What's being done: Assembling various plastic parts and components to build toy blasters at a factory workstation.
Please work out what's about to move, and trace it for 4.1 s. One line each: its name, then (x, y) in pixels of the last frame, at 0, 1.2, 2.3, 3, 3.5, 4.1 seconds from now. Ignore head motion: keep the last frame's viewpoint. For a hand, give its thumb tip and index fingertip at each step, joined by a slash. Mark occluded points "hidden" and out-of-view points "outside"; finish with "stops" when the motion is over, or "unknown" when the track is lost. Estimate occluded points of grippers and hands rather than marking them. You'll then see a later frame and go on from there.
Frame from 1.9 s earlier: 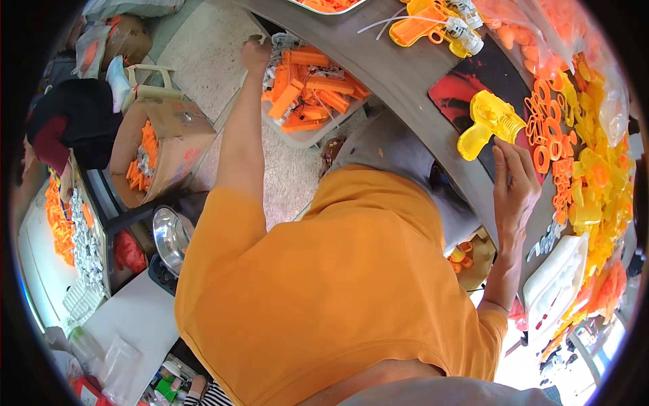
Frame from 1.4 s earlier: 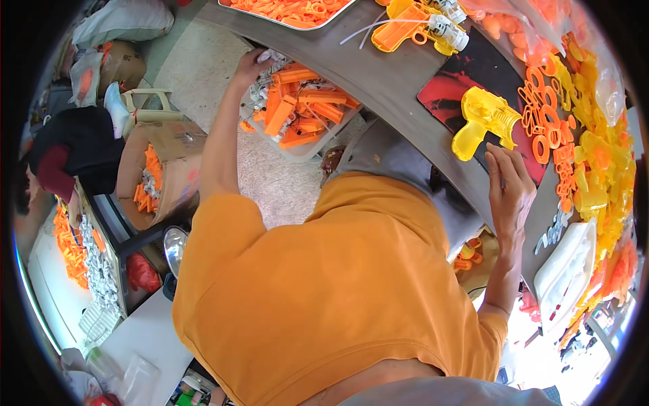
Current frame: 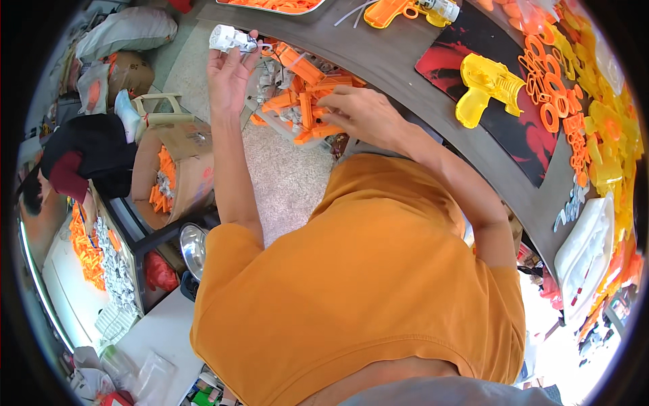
white motor wired to orange battery box: (231, 40) (212, 39) (222, 44) (222, 63) (174, 89) (263, 78)
white motor wired to orange battery box: hidden (311, 119) (310, 119) (297, 117) (331, 76) (339, 92)
left hand: (235, 49)/(231, 32) (219, 47)/(207, 36) (224, 59)/(215, 40) (227, 73)/(211, 65) (179, 95)/(173, 81) (267, 92)/(251, 68)
right hand: (328, 119)/(324, 110) (295, 87)/(298, 70) (306, 79)/(293, 81) (282, 102)/(269, 120) (327, 61)/(304, 76) (341, 75)/(314, 83)

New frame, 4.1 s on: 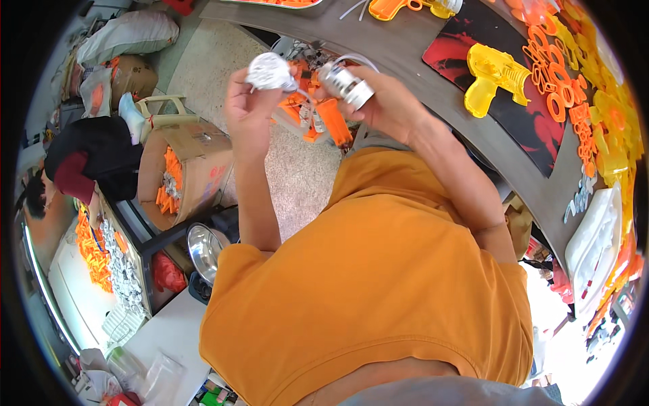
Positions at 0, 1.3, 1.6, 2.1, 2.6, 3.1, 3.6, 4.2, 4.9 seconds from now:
yellow blaster shell half: (493, 73) (493, 73) (493, 73) (484, 71) (497, 57) (511, 58) (487, 51) (529, 67) (534, 74)
white motor wired to orange battery box: (270, 73) (490, 100) (560, 125) (601, 204) (515, 106) (513, 109) (482, 87) (508, 105) (499, 89)
left hand: (274, 87)/(257, 64) (472, 67)/(490, 57) (573, 70)/(571, 65) (473, 63)/(468, 41) (485, 50)/(488, 36) (494, 47)/(502, 38) (476, 35)/(480, 19) (507, 61)/(501, 58) (515, 60)/(510, 53)
right hand: (348, 68)/(321, 77) (490, 67)/(460, 71) (567, 97)/(561, 65) (614, 178)/(608, 172) (519, 79)/(519, 80) (515, 79)/(520, 83) (472, 59)/(485, 58) (540, 162)/(556, 149) (561, 144)/(575, 135)

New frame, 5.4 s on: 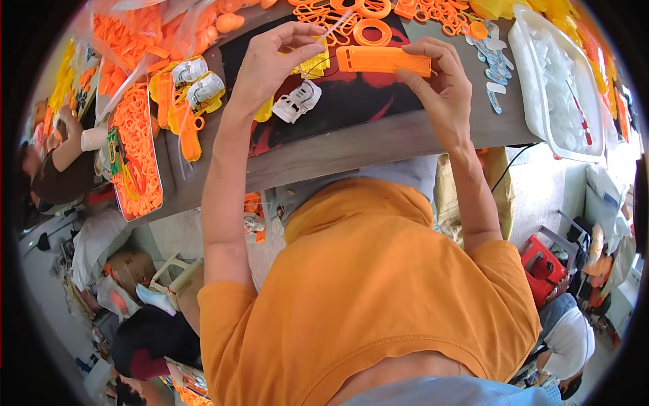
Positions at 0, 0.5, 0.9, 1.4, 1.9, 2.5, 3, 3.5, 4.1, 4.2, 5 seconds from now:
yellow blaster shell half: (306, 65) (306, 65) (306, 65) (284, 59) (283, 58) (287, 58) (287, 60) (289, 60) (293, 63) (289, 67) (297, 70)
white motor wired to orange battery box: (297, 101) (298, 101) (300, 99) (307, 93) (320, 75) (326, 74) (317, 78) (318, 77) (321, 76) (321, 78) (322, 54)
left hand: (319, 47)/(322, 38) (260, 75)/(276, 61) (262, 87)/(250, 58) (279, 97)/(273, 73) (280, 91)/(279, 69) (283, 90)/(281, 69) (264, 86)/(263, 74) (274, 87)/(270, 74) (277, 93)/(275, 82) (272, 88)/(268, 77) (291, 76)/(281, 64)
right hand: (402, 72)/(407, 48) (329, 103)/(316, 84) (317, 102)/(330, 80) (301, 82)/(327, 66) (304, 52)/(293, 43) (292, 47)/(289, 40) (305, 62)/(299, 46) (298, 55)/(294, 52) (305, 69)/(301, 40) (315, 93)/(296, 63) (332, 42)/(336, 41)

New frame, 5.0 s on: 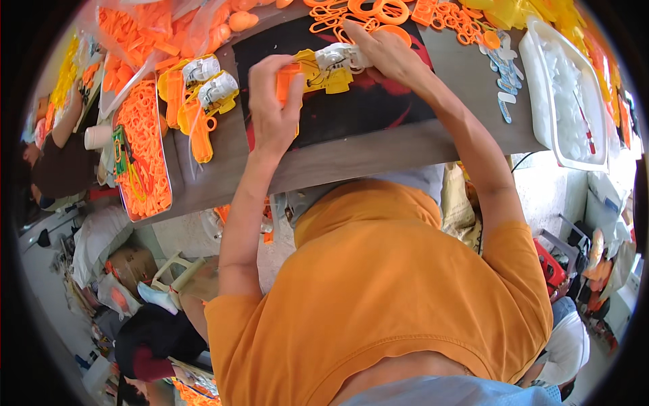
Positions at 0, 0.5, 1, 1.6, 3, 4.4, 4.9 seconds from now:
yellow blaster shell half: (314, 73) (318, 79) (318, 79) (315, 74) (306, 71) (290, 71) (301, 86)
white motor wired to orange battery box: (341, 58) (315, 46) (305, 54) (313, 46) (288, 54) (294, 46) (314, 70)
left hand: (310, 80)/(300, 66) (313, 66)/(308, 36) (309, 69)/(299, 43) (316, 61)/(306, 36) (285, 69)/(280, 44) (281, 63)/(282, 40) (301, 81)/(303, 64)
right hand: (350, 46)/(353, 46) (357, 46)/(362, 58) (347, 122)/(350, 116) (325, 80)/(321, 74) (316, 92)/(311, 31) (292, 84)/(300, 20) (391, 61)/(398, 43)

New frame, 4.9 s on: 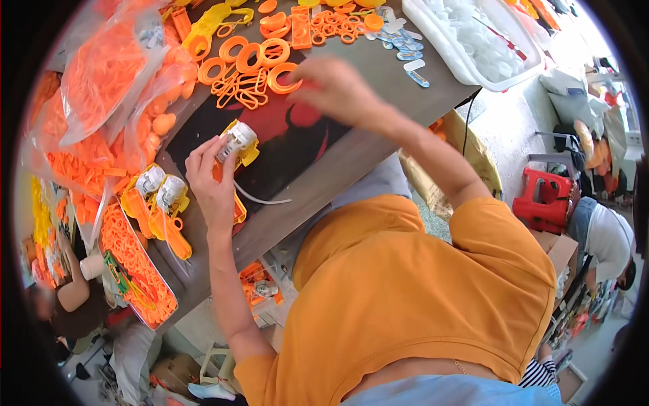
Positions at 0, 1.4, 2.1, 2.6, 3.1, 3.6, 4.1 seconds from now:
yellow blaster shell half: (233, 158) (225, 151) (225, 146) (221, 157) (215, 152) (211, 159) (187, 128)
white motor wired to orange battery box: (235, 140) (222, 136) (220, 134) (216, 149) (218, 143) (218, 147) (197, 109)
orange ring trigger: hidden (240, 159) (236, 159) (232, 172) hidden hidden hidden
left hand: (229, 155)/(223, 139) (225, 147)/(213, 148) (229, 144)/(211, 144) (224, 148)/(214, 148) (240, 166)/(230, 150) (237, 162)/(224, 143) (207, 138)/(190, 116)
right hand: (293, 96)/(291, 77) (250, 161)/(238, 152) (260, 170)/(243, 161) (251, 143)/(228, 134) (238, 142)/(231, 131) (244, 141)/(231, 129) (225, 98)/(208, 85)

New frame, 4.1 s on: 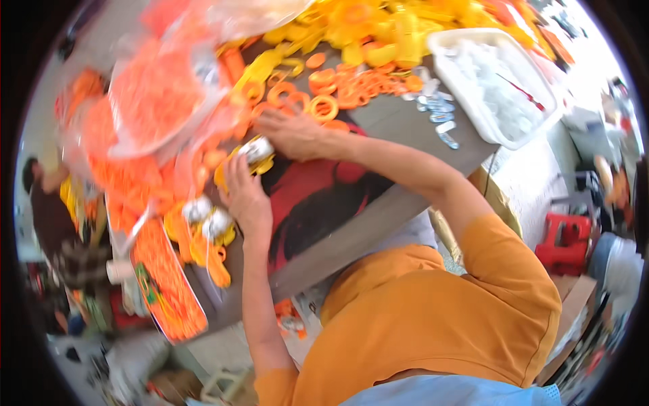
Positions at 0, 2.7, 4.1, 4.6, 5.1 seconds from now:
yellow blaster shell half: (241, 164) (236, 145) stops
white motor wired to orange battery box: (255, 150) (242, 139) stops
yellow blaster shell half: hidden (263, 206) (256, 229) stops
white motor wired to orange battery box: hidden hidden (222, 366) (182, 310) (189, 244)
left hand: (258, 176)/(244, 154) (268, 355)/(263, 356) (227, 375)/(222, 361) (188, 328)/(181, 295) (178, 289)/(184, 243)
right hand: (277, 141)/(262, 126) (292, 182)/(280, 171) (267, 261)/(261, 268) (230, 319)/(213, 327) (229, 264)/(215, 267)

